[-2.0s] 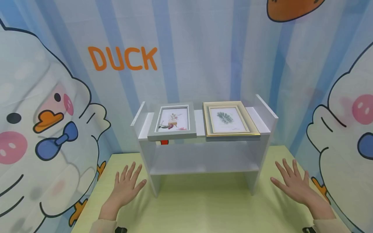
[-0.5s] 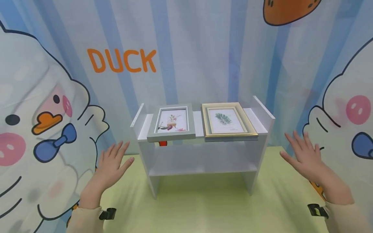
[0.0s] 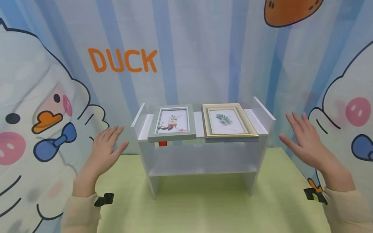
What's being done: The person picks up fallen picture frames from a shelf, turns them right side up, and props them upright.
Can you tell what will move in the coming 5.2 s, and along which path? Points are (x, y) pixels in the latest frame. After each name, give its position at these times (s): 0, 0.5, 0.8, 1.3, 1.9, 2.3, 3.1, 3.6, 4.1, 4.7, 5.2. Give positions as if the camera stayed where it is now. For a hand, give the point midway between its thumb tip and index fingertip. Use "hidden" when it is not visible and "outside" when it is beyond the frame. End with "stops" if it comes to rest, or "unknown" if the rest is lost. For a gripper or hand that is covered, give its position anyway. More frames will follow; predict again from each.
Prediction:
gray picture frame with flower print: (173, 121) (173, 121) (173, 121) (173, 121) (173, 121) (173, 121) (174, 120) (174, 115) (174, 111) (174, 106) (173, 103)
left hand: (131, 134) (134, 120) (142, 113) (160, 109) (164, 115) (160, 119) (158, 116) (156, 112) (157, 110) (157, 107) (157, 105)
right hand: (275, 125) (257, 111) (240, 106) (215, 102) (193, 111) (190, 115) (192, 114) (194, 111) (193, 110) (193, 107) (193, 104)

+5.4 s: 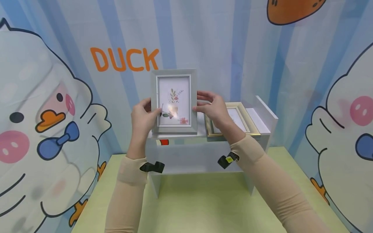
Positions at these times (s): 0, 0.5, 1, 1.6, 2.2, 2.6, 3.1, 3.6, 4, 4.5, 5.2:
left hand: (159, 104) (158, 103) (156, 104) (156, 108) (157, 110) (159, 112) (164, 114) (169, 115) (173, 115) (176, 115) (177, 116)
right hand: (194, 102) (193, 100) (193, 100) (194, 100) (198, 95) (200, 92) (200, 88) (199, 85) (196, 80) (185, 75) (176, 80)

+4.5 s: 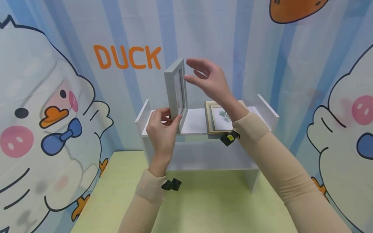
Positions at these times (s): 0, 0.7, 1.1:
right hand: (187, 73) (178, 78) unknown

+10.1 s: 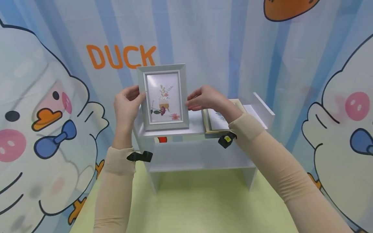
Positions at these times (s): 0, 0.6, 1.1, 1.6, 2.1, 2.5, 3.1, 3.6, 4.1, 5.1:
gold picture frame with leaf print: (226, 117) (226, 117) (226, 117) (226, 117) (226, 117) (226, 117) (225, 113) (224, 107) (224, 102) (224, 95)
left hand: (145, 91) (162, 94) (195, 112) (204, 119) (206, 121) (206, 120) (204, 117) (203, 114) (203, 113) (201, 106)
right hand: (186, 104) (203, 100) (227, 102) (239, 108) (239, 114) (239, 113) (240, 111) (239, 109) (240, 104) (242, 99)

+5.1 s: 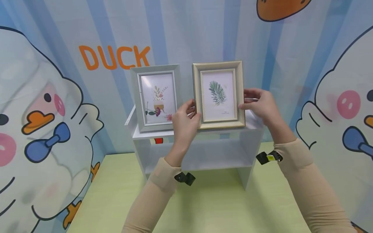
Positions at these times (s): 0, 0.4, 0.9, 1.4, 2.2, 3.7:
left hand: (195, 106) (196, 104) (196, 102) (197, 104) (202, 109) (213, 110)
right hand: (237, 99) (237, 98) (237, 98) (237, 98) (243, 87) (232, 68)

